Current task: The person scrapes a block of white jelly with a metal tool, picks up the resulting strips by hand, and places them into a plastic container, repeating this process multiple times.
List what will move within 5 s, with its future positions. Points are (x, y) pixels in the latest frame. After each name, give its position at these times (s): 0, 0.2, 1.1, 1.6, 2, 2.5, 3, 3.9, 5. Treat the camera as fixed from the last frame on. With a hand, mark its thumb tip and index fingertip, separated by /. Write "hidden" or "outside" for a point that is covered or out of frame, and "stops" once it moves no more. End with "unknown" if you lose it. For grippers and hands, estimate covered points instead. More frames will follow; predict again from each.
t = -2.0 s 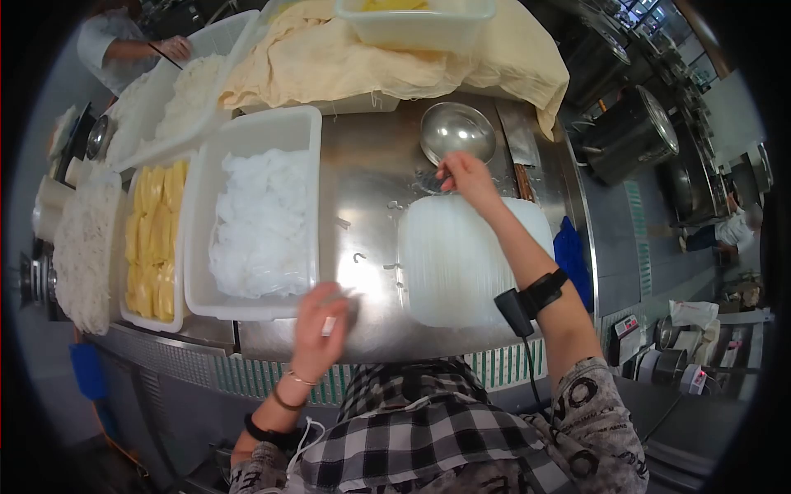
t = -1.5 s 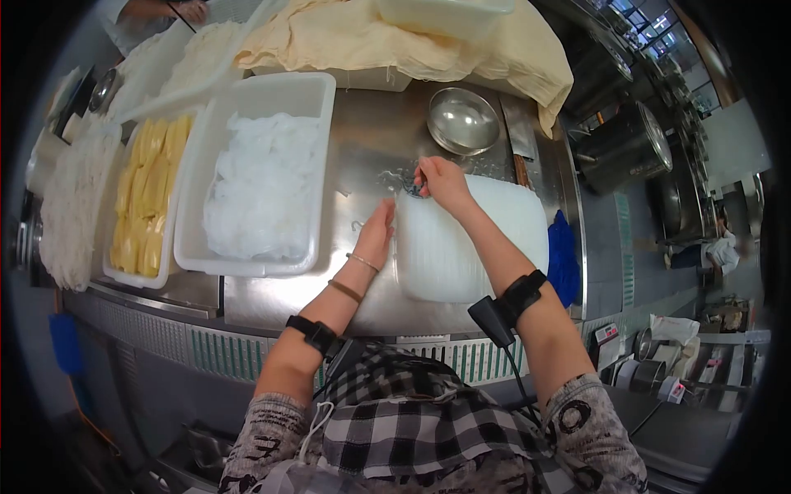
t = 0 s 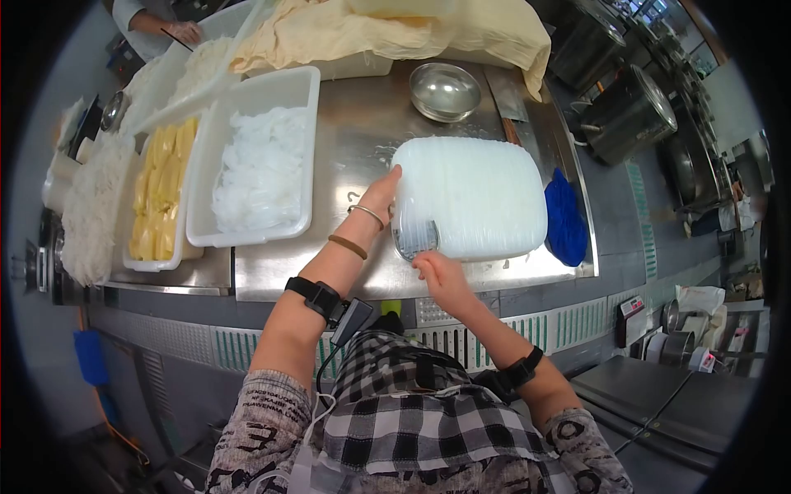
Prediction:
perforated metal scraper: (417, 240) (420, 254) (494, 282) (495, 266) (506, 262) (508, 227) (492, 226) (377, 143) (394, 202)
bunch of white jelly strips: hidden (405, 211) (404, 202) (399, 201) (405, 206) (407, 212) (285, 108) hidden hidden
left hand: (403, 162)/(410, 177) (419, 176)/(405, 187) (423, 191)/(394, 187) (406, 196)/(394, 187) (404, 185)/(403, 181) (409, 207)/(419, 186) (300, 102)/(280, 79) (359, 186)/(370, 189) (369, 182)/(391, 201)
right hand: (422, 262)/(419, 263) (424, 287)/(423, 285) (494, 309)/(491, 307) (501, 291)/(494, 290) (521, 286)/(510, 285) (515, 255)/(505, 250) (520, 246)/(508, 247) (384, 124)/(385, 138) (399, 207)/(399, 217)

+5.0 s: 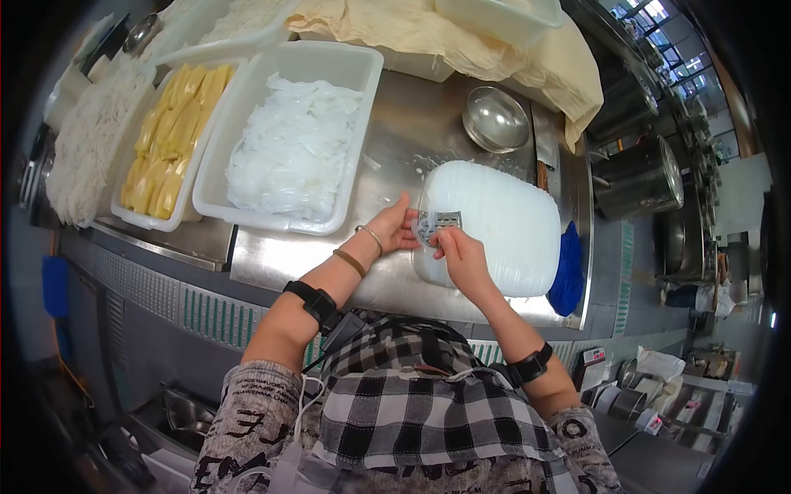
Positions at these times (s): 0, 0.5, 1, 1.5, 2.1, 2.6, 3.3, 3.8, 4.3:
perforated metal scraper: (438, 227) (437, 279) (495, 280) (504, 280) (504, 273) (503, 273) (502, 272) (508, 257) (498, 124)
thin white jelly strip: hidden hidden hidden hidden hidden (424, 276) (433, 265) (296, 129) hidden
left hand: (406, 192)/(421, 217) (435, 207)/(424, 213) (426, 202)/(420, 200) (429, 197)/(424, 199) (287, 143)/(277, 135) (427, 277)/(412, 261) (433, 267)/(417, 269) (288, 142)/(288, 140) (342, 236)/(349, 230)
right hand: (443, 234)/(437, 243) (446, 304)/(442, 302) (509, 301)/(497, 300) (520, 300)/(508, 300) (523, 293)/(509, 293) unknown

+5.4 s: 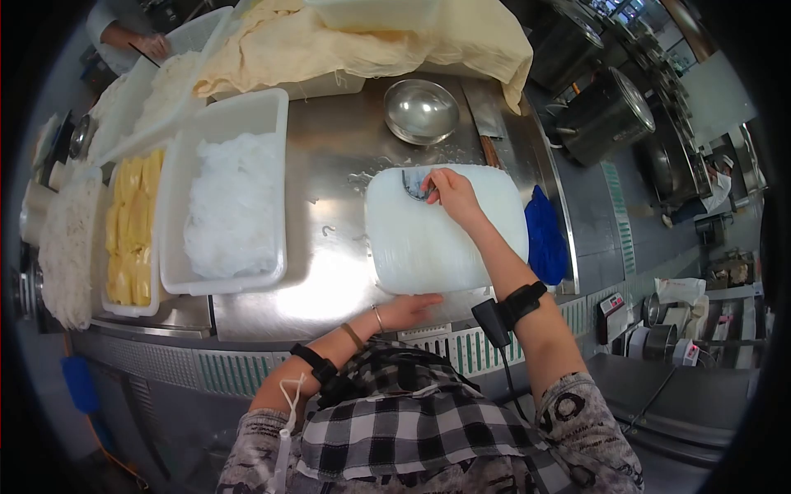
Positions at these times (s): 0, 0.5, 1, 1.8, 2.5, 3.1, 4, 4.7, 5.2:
perforated metal scraper: (417, 184) (428, 233) (435, 273) (447, 308) (478, 253) (513, 301) (518, 294) (522, 286) (500, 281)
bunch of white jelly strips: hidden hidden (464, 309) (464, 309) (460, 249) (453, 224) (447, 200) (425, 166) (217, 172)
left hand: (427, 315)/(440, 299) (431, 311)/(442, 294) (433, 310)/(439, 298) (436, 315)/(442, 304) (448, 279)/(452, 234) (421, 212)/(422, 209) (414, 223)/(408, 195) (366, 179)/(372, 182) (201, 159)/(210, 154)
right hand: (433, 171)/(426, 185) (444, 230)/(435, 242) (451, 280)/(441, 287) (460, 325)/(454, 325) (506, 209)/(494, 223) (559, 279)/(546, 288) (563, 274)/(550, 283) (565, 262)/(552, 273) (547, 253)/(534, 263)

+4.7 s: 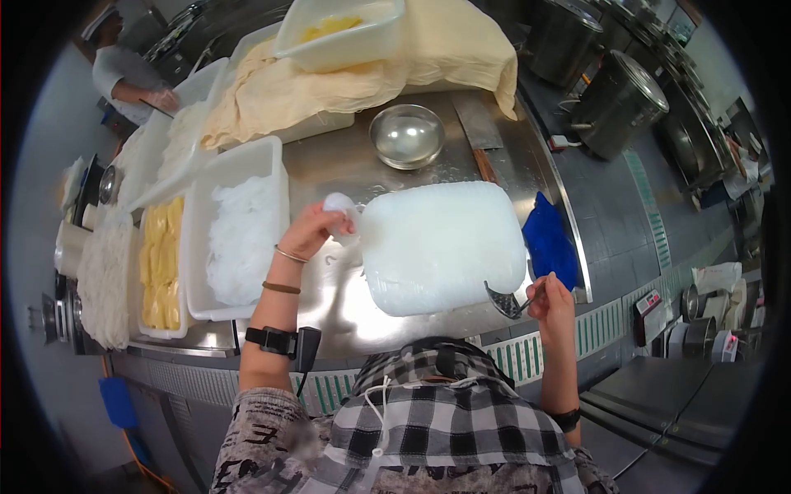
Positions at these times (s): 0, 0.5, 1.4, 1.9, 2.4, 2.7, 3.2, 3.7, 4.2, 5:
perforated metal scraper: (506, 303) (481, 299) (494, 308) (505, 304) (496, 300) (492, 307) (490, 311) (488, 317) (494, 324) (497, 320)
bunch of white jelly strips: (341, 210) (217, 221) hidden hidden hidden hidden hidden hidden hidden hidden
translucent jelly strands: hidden hidden hidden hidden hidden (358, 227) (337, 250) (343, 252) (354, 254) (353, 243)
left hand: (338, 216)/(345, 217) (209, 208)/(217, 203) (403, 216)/(385, 187) (365, 204)/(371, 202) (356, 215)/(358, 221) (365, 217)/(360, 218) (320, 256)/(317, 255) (315, 249)/(311, 236) (354, 259)/(352, 245) (351, 241)/(347, 236)
right hand: (552, 273)/(538, 287) (529, 267)/(515, 279) (544, 283)/(527, 295) (554, 281)/(538, 293) (543, 274)/(527, 286) (541, 282)/(525, 294) (538, 285)/(522, 298) (538, 293)/(521, 305) (544, 304)/(527, 313) (547, 299)/(530, 311)

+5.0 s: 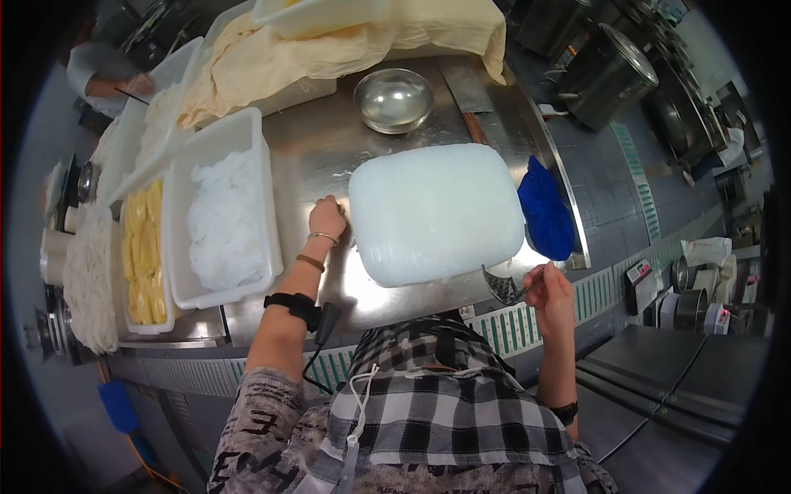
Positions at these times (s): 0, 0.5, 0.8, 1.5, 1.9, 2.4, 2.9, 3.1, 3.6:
perforated metal scraper: (501, 287) (511, 281) (514, 282) (534, 282) (537, 278) (543, 274) (549, 274) (551, 273) hidden
left hand: (338, 212)/(334, 207) (268, 203)/(270, 179) (419, 248)/(427, 216) (425, 264)/(441, 208) (458, 215)/(467, 169) (481, 214)/(458, 177) (468, 195)/(441, 163) (503, 214)/(481, 176) (484, 231)/(466, 187)
right hand: (552, 263)/(535, 276) (559, 259)/(542, 272) (563, 261)/(547, 271) (579, 264)/(563, 274) (581, 259)/(566, 268) (587, 257)/(571, 265) (591, 259)/(577, 267) (594, 259)/(578, 266) unknown

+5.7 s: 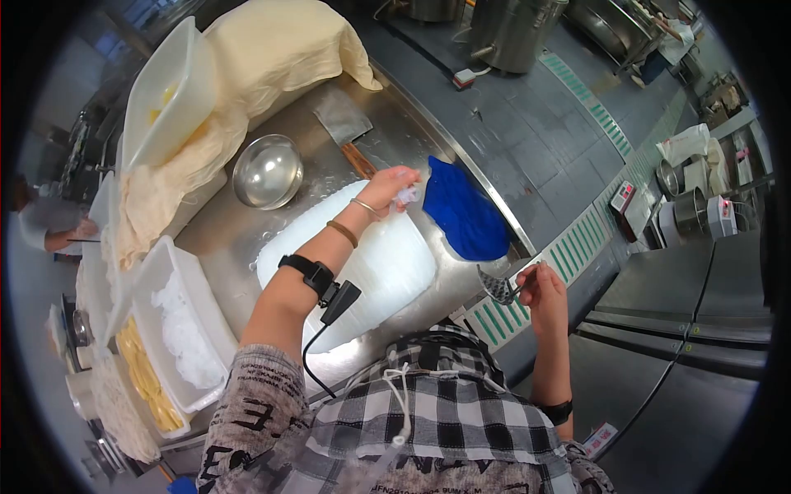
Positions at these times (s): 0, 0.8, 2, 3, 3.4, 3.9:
perforated metal scraper: (498, 288) (285, 203) (327, 186) (378, 211) (398, 237) (423, 268)
left hand: (416, 173)/(417, 181) (167, 337)/(157, 342) (195, 376)/(187, 371) (444, 307)/(446, 275) stops
right hand: (545, 262)/(527, 273) (306, 182)/(304, 193) (311, 148)/(315, 164) (391, 184)/(392, 202) (415, 214)/(414, 231) (449, 258)/(443, 270)

